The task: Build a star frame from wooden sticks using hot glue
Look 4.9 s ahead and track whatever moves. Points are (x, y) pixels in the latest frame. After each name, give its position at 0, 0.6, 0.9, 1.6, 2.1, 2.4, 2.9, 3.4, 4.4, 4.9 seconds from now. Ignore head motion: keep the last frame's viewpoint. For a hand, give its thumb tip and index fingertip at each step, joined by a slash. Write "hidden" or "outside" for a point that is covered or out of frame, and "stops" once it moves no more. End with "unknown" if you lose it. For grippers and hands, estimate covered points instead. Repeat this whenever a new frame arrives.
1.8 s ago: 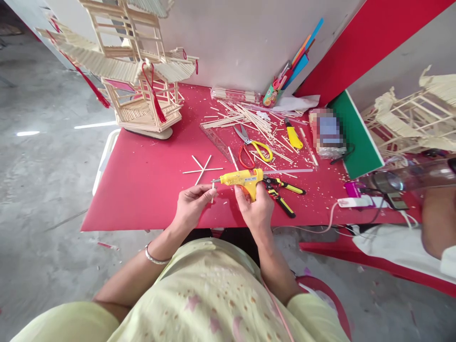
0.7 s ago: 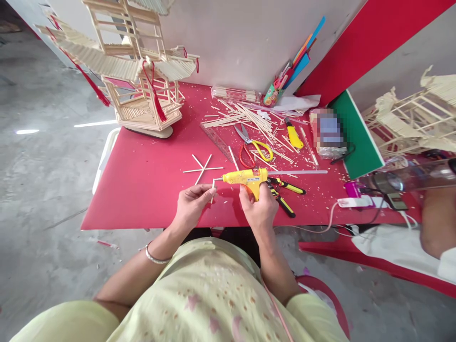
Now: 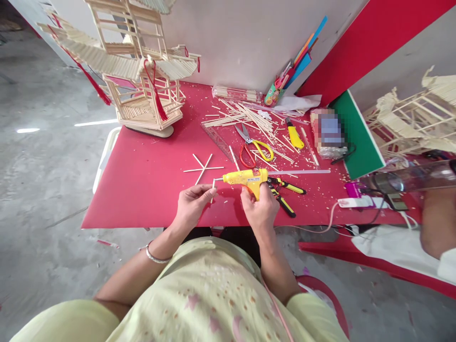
yellow hot glue gun: (249, 179) (277, 179) (290, 182) stops
short wooden stick: (213, 190) (213, 188) (214, 187) (210, 180) (210, 175) stops
left hand: (217, 189)/(215, 189) (217, 188)/(215, 188) (217, 187)/(214, 189) (211, 181)/(210, 188) (199, 163)/(201, 164) (201, 166)/(202, 166) stops
right hand: (245, 187)/(251, 187) (260, 188)/(276, 188) (290, 193)/(295, 189) (217, 186)/(214, 187) (215, 181)/(211, 181) (213, 181)/(209, 181) (210, 180)/(208, 180) (208, 185)/(210, 176) stops

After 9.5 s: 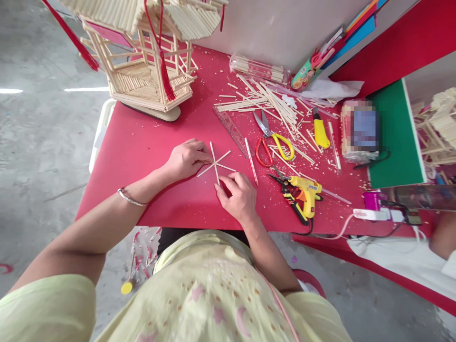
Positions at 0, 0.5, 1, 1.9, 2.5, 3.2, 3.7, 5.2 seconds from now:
right hand: (217, 185)/(218, 178) (218, 185)/(219, 178) (217, 185)/(218, 178) (220, 186)/(218, 180) (220, 185)/(218, 179) (220, 185)/(217, 180) (220, 185)/(217, 180) (224, 166)/(219, 166)

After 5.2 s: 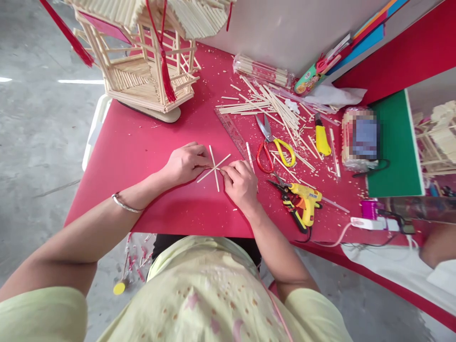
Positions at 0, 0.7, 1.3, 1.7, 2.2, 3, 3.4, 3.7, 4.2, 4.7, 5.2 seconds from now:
left hand: (209, 162)/(214, 167) (212, 164)/(216, 163) (210, 163)/(217, 164) (210, 164)/(218, 165) (209, 164)/(217, 165) (210, 164)/(217, 166) (210, 164)/(218, 165) (209, 162)/(215, 162) (204, 153)/(208, 153) stops
right hand: (224, 171)/(219, 171) (221, 174)/(219, 174) (218, 177)/(218, 176) (216, 191)/(218, 179) (217, 191)/(217, 183) (217, 190)/(217, 183) (217, 192)/(217, 183) (222, 189)/(221, 184) (242, 177)/(235, 176) stops

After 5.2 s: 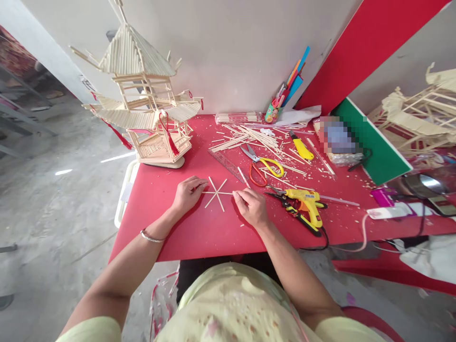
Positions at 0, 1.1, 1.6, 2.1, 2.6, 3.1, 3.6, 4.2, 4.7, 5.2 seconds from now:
left hand: (205, 183)/(208, 184) (201, 178)/(202, 177) (201, 179)/(202, 177) (200, 178)/(201, 176) (198, 180)/(201, 179) (200, 181)/(203, 181) (199, 180)/(203, 181) (205, 186)/(205, 185) (214, 206)/(212, 190) (211, 197)/(210, 190)
right hand: (235, 194)/(232, 196) (189, 251)/(180, 247) outside unknown

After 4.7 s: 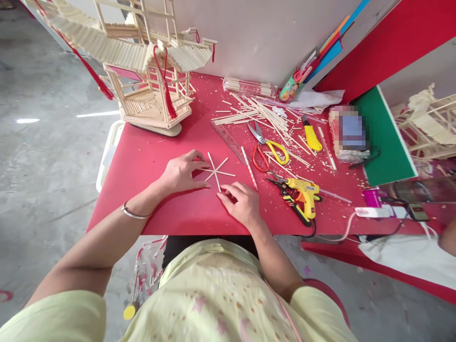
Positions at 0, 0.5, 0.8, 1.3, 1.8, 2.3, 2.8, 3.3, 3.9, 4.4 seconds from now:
left hand: (211, 185)/(211, 167) (209, 174)/(209, 167) (202, 166)/(204, 169) stops

